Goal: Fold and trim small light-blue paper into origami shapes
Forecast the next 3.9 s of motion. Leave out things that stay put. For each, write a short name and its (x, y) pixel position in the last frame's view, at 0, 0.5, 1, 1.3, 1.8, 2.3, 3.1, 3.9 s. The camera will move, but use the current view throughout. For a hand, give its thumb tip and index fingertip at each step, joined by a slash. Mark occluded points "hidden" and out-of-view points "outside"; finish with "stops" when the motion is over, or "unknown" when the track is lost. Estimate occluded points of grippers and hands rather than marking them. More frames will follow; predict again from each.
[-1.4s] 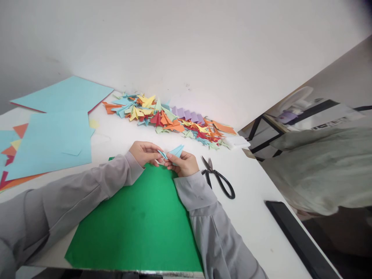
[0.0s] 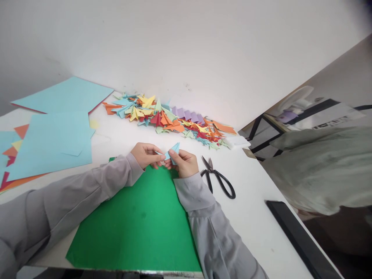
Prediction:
left hand: (168, 158)/(163, 156) (167, 159)/(165, 155) (168, 155)/(162, 153) (165, 152)/(162, 151) (162, 147)/(159, 138) (165, 163)/(165, 148) (166, 154)/(164, 148) (165, 160)/(162, 149)

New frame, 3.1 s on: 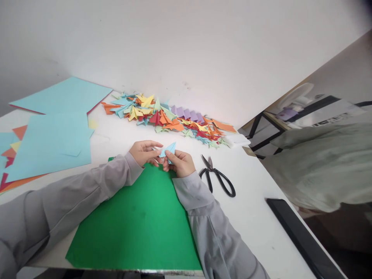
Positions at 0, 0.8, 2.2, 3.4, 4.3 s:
small light-blue origami paper: (169, 150) (167, 150) (169, 149) (163, 151) (158, 152)

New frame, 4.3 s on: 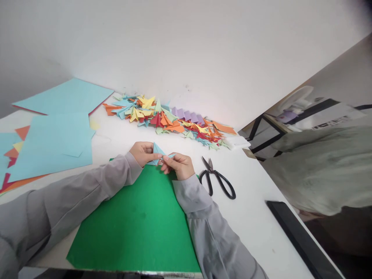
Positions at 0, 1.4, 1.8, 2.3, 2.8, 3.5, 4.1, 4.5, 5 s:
small light-blue origami paper: (159, 153) (165, 152) (164, 150) (166, 145) (165, 149) (162, 156) (170, 159) (177, 161) (162, 153)
left hand: (166, 158)/(161, 154) (167, 163)/(163, 154) (167, 165)/(162, 157) (166, 157)/(163, 136) (166, 159)/(165, 154) (163, 160)/(161, 157) (166, 166)/(170, 165) (176, 161)/(177, 161) (153, 157)/(157, 159)
right hand: (162, 156)/(162, 162) (175, 147)/(170, 158) (170, 149)/(169, 155) (169, 150)/(169, 150) (171, 148)/(169, 153) (163, 153)/(166, 155) (86, 220)/(71, 180) unknown

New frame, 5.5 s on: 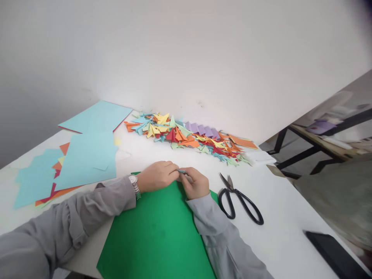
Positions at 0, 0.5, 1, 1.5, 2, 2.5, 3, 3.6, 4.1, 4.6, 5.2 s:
left hand: (177, 178)/(175, 177) (177, 179)/(173, 179) (177, 178)/(171, 179) (174, 175)/(173, 177) (173, 175)/(177, 176) (172, 175)/(179, 174) (174, 178)/(181, 173) (174, 175)/(179, 173) (179, 177)/(178, 179) (179, 178)/(178, 181) (179, 181)/(178, 186)
right hand: (182, 174)/(177, 172) (181, 175)/(179, 179) (181, 176)/(179, 181) (179, 174)/(178, 175) (180, 173)/(178, 175) (177, 172)/(180, 174) (178, 171)/(182, 176) (182, 168)/(185, 180) (179, 170)/(180, 184) stops

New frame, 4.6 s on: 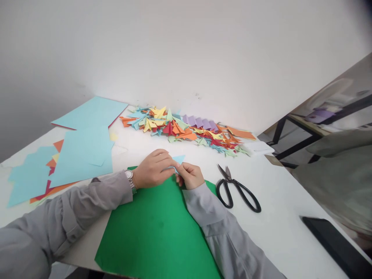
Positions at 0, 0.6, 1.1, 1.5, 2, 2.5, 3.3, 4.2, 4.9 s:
small light-blue origami paper: (178, 160) (179, 161) (178, 161) (177, 161) (181, 158) (176, 159) (178, 165) (180, 169) (177, 169)
left hand: (174, 169)/(174, 173) (174, 173)/(174, 178) (176, 174)/(171, 178) (177, 177)/(176, 180) (177, 173)/(179, 165) (171, 158)/(167, 145) (170, 166)/(172, 167) stops
right hand: (174, 162)/(177, 177) (173, 164)/(179, 176) (174, 162)/(178, 176) (172, 163)/(180, 176) (179, 158)/(180, 171) (170, 165)/(177, 170) (174, 167)/(174, 171) (177, 168)/(174, 166) (180, 169)/(174, 166)

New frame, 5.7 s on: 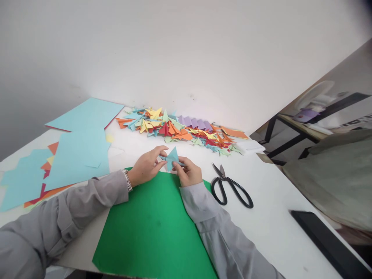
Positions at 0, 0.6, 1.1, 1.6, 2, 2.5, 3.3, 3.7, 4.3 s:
small light-blue origami paper: (172, 159) (173, 159) (173, 162) (172, 165) (172, 166) (174, 167) (177, 162) (176, 161) (175, 165)
left hand: (165, 163)/(168, 150) (165, 162)/(171, 161) (165, 163)/(172, 162) (164, 163)/(173, 165) (163, 163)/(173, 166) (163, 168)/(172, 172) (171, 176)/(174, 175) (175, 176)/(168, 170) (170, 169)/(168, 171)
right hand: (173, 162)/(173, 159) (174, 160)/(179, 159) (176, 160)/(183, 155) (173, 163)/(179, 159) (175, 162)/(181, 161) (176, 163)/(180, 161) (181, 158)/(185, 159) (179, 161)/(187, 156) (171, 167)/(173, 165)

